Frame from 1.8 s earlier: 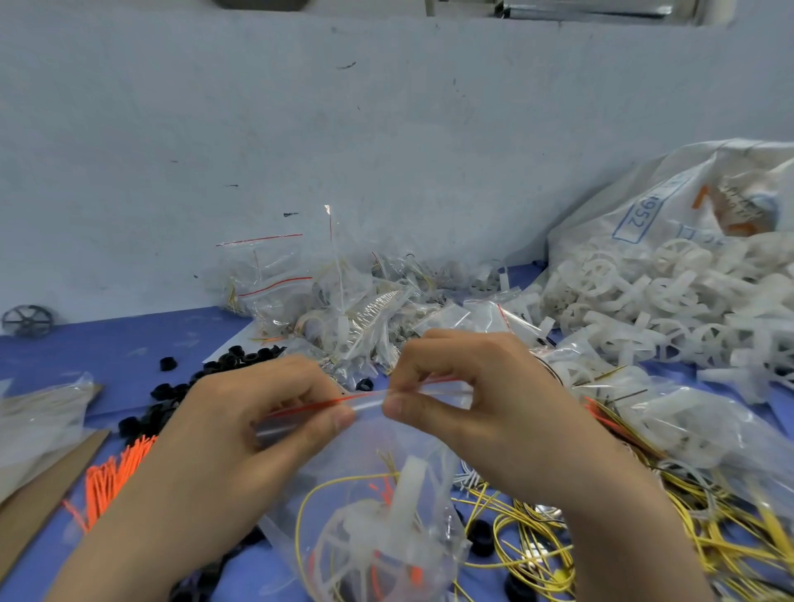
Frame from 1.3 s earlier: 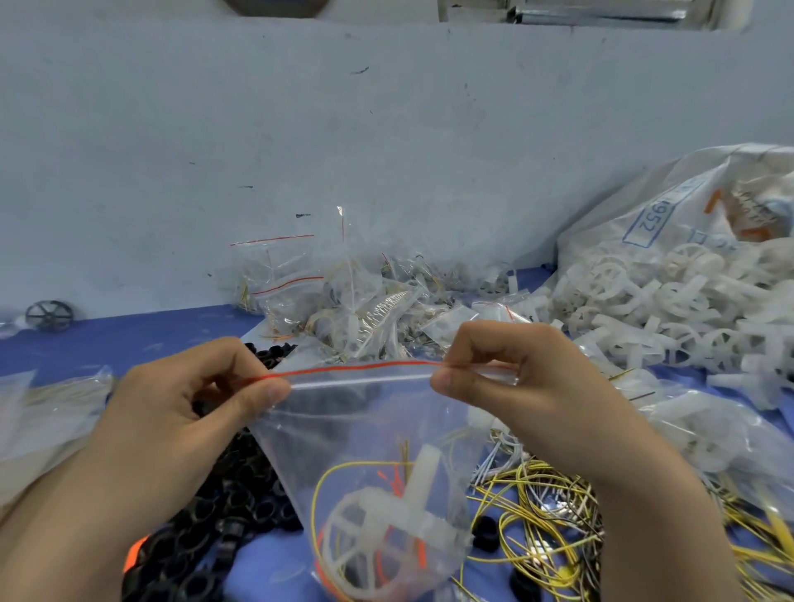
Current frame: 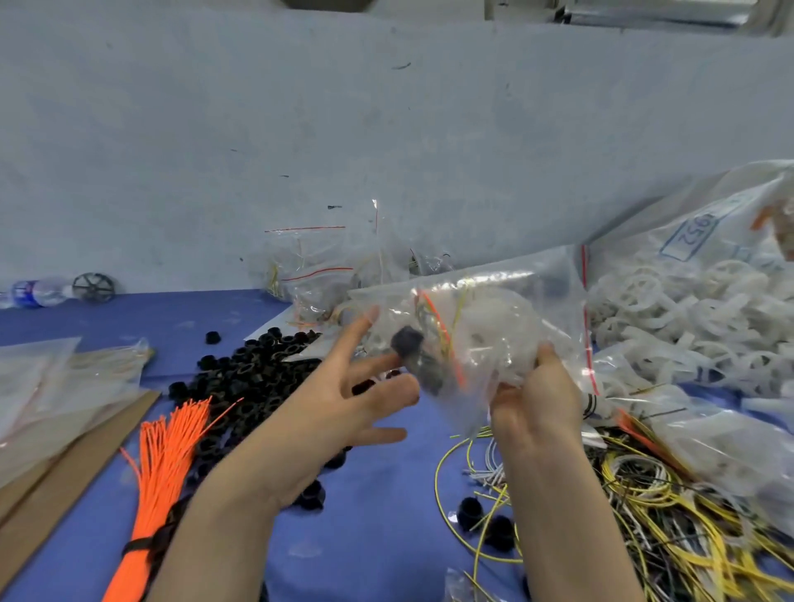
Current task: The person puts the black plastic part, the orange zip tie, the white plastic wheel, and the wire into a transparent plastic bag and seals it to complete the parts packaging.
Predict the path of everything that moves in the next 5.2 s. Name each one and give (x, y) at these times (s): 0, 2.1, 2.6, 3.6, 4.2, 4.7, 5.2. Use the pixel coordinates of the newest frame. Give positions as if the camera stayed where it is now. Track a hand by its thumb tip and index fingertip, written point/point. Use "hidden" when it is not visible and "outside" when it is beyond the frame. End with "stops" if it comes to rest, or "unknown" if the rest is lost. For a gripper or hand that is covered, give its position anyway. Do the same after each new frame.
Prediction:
clear zip bag of parts with orange tie: (478, 335) (498, 280) (398, 300) hidden (298, 353) (328, 353) (390, 454)
left hand: (418, 372)/(380, 292) (428, 354)/(407, 343) (361, 336)/(392, 353) unknown
right hand: (524, 331)/(511, 326) (534, 269)/(488, 256) (524, 278)/(494, 251) (421, 346)/(402, 315) (421, 410)/(410, 322) (356, 408)/(349, 389) (457, 450)/(438, 428)

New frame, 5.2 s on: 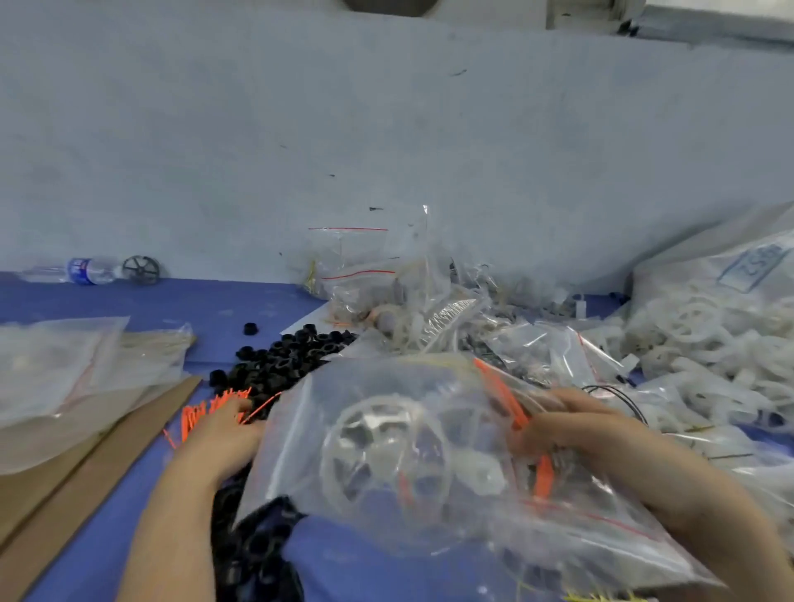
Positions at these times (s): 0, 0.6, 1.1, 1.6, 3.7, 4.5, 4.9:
clear zip bag of parts with orange tie: (428, 465) (424, 253) stops
clear zip bag with red seal: hidden hidden (139, 360) (124, 358) (447, 431) (447, 458) (438, 452)
black plastic ring part: hidden hidden hidden hidden (477, 402) (521, 409) (501, 409)
left hand: (266, 418)/(258, 421) (266, 440)/(260, 427) (252, 378)/(249, 365) (185, 364)/(176, 383) (443, 365)/(454, 382) (465, 384)/(475, 396) (440, 364)/(443, 377)
right hand: (527, 476)/(503, 450) (397, 395)/(412, 377) (379, 424)/(402, 397) (371, 426)/(397, 403) (463, 380)/(461, 393) (484, 376)/(498, 409) (516, 358)/(545, 376)

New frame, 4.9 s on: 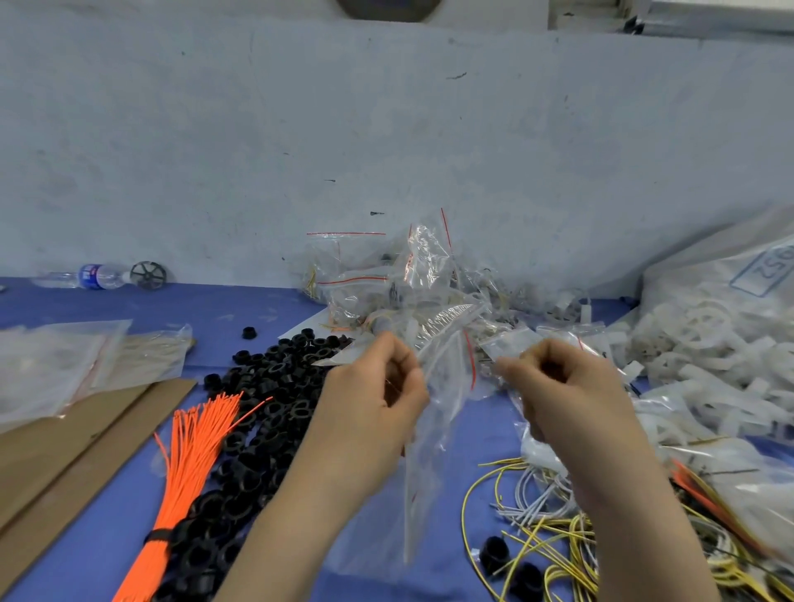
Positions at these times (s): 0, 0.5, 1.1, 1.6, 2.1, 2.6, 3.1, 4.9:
clear zip bag with red seal: (403, 465) (400, 502) (425, 504) (405, 498) (423, 510) (415, 507) (422, 578) (506, 460)
black plastic ring part: (478, 422) (459, 422) (427, 576) (414, 555) (424, 562) (434, 568) (444, 573) hidden
small zip bag of metal hardware: (581, 460) (581, 460) (581, 460) (581, 460) (570, 456) (600, 290) (509, 429) (548, 485)
left hand: (418, 373)/(418, 386) (423, 372)/(423, 385) (422, 368)/(410, 373) (406, 351)/(395, 359) (427, 362)/(418, 367) (423, 363)/(418, 361) (469, 400)/(482, 391) (471, 444)/(471, 443)
right hand: (498, 368)/(525, 387) (440, 418)/(424, 398) (623, 388)/(617, 347) (569, 452)/(578, 419) (567, 469)/(595, 456) (596, 253)/(585, 265) (505, 375)/(473, 366) (520, 407)/(529, 415)

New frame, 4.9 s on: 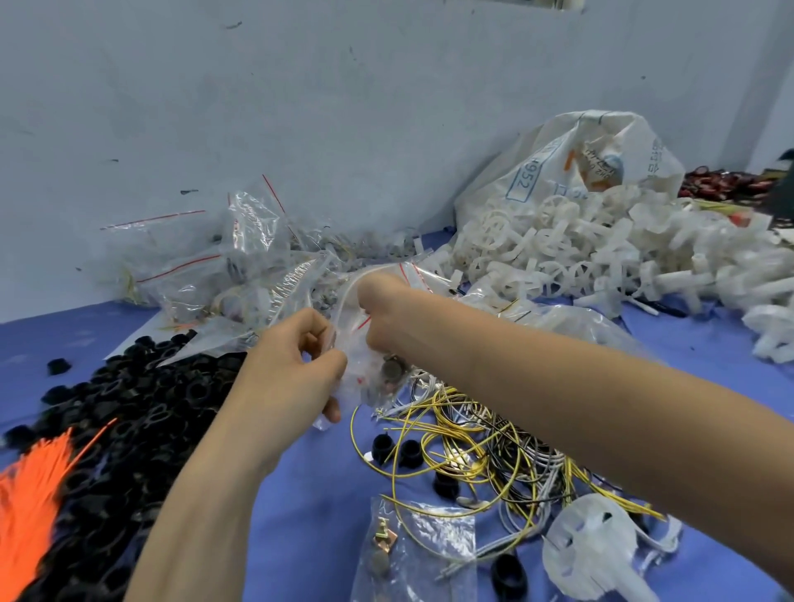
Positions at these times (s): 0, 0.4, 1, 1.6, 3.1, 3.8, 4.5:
clear zip bag with red seal: (354, 360) (377, 443) (387, 447) (376, 459) (278, 437) (285, 443) (291, 438)
black plastic ring part: hidden (367, 468) (374, 510) (380, 553) hidden hidden hidden
small zip bag of metal hardware: (391, 366) (426, 410) (415, 392) (382, 416) (274, 519) (284, 542) (293, 539)
bundle of yellow, white and black wires: hidden hidden hidden hidden (452, 356) (418, 354) (486, 356)
left hand: (327, 363)/(323, 359) (345, 373)/(400, 389) (396, 335)/(380, 352) (320, 319)/(307, 360) (273, 299)/(255, 314) (281, 302)/(259, 317) (277, 302)/(266, 304)
right hand: (368, 325)/(371, 325) (404, 369)/(416, 378) (387, 390)/(405, 404) (357, 361)/(367, 376) (438, 334)/(427, 342) (430, 361)/(436, 360) (504, 340)/(488, 358)

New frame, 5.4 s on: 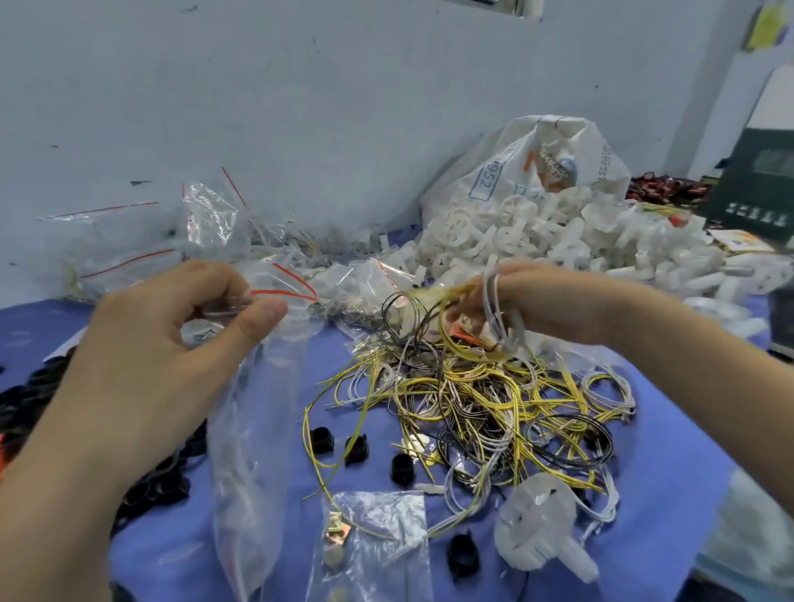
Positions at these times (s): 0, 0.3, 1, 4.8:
clear zip bag with red seal: (257, 434) (264, 438) (276, 460) (314, 365)
small zip bag of metal hardware: (248, 534) (248, 513) (244, 530) hidden
bundle of yellow, white and black wires: (478, 313) (478, 298) (450, 252) (337, 398)
left hand: (260, 295)/(249, 301) (299, 309)/(278, 315) (347, 334)/(339, 353) (241, 304)/(236, 288)
right hand: (457, 300)/(453, 321) (463, 291)/(457, 296) (443, 237)/(418, 231) (478, 227)/(465, 216)

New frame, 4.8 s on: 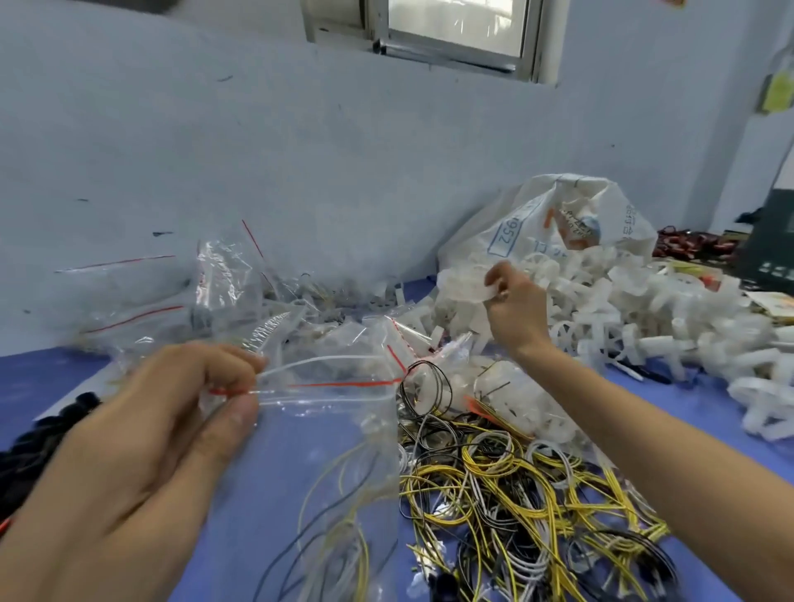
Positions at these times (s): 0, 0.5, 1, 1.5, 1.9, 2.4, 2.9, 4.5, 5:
clear zip bag with red seal: (310, 490) (302, 518) (225, 530) (268, 516) (274, 517) (263, 519) (269, 530) (222, 518) (327, 494)
bundle of yellow, white and black wires: (335, 540) (303, 591) (215, 588) (281, 574) (290, 560) (279, 577) (288, 575) hidden (328, 566)
white plastic wheel: (459, 304) (353, 207) (293, 418) (238, 579) (239, 582) (234, 581) (233, 582) outside (325, 527)
white plastic wheel: (471, 281) (437, 111) (348, 307) (356, 316) (346, 305) (298, 381) (300, 426) (240, 589) (352, 489)
left hand: (226, 420)/(227, 386) (232, 375)/(265, 368) (199, 395)/(231, 398) (241, 393)/(262, 398) (261, 392)/(271, 413) (225, 369)/(238, 400) (236, 392)/(249, 425) unknown
right hand: (501, 296)/(487, 285) (380, 193)/(397, 185) (325, 343)/(332, 339) (378, 335)/(361, 329) (374, 309)/(357, 312) (341, 401)/(318, 377) (328, 414)/(308, 406) (340, 431)/(318, 411) (387, 382)/(389, 368)

